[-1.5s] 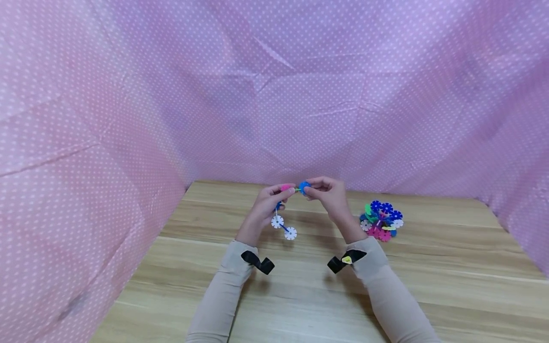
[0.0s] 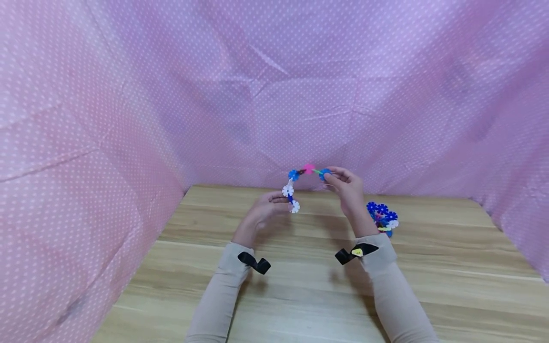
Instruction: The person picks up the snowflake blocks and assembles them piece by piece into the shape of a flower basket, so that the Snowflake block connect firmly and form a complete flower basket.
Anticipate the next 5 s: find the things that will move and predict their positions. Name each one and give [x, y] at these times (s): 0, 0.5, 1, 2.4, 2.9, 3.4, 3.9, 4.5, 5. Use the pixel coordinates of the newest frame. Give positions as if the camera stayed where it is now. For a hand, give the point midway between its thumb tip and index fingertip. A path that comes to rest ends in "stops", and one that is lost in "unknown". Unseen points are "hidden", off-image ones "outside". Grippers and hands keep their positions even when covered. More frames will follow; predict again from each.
multicolored snowflake block chain: [294, 175] [311, 162] [355, 165] [384, 190] [385, 193] [385, 193] [383, 194] stops
blue snowflake block: [324, 174] [342, 177] [386, 184] [405, 207] [404, 209] [402, 210] [401, 210] stops
left hand: [290, 203] [298, 191] [334, 195] [359, 215] stops
right hand: [325, 172] [343, 176] [386, 186] [406, 210] [405, 213] [403, 214] stops

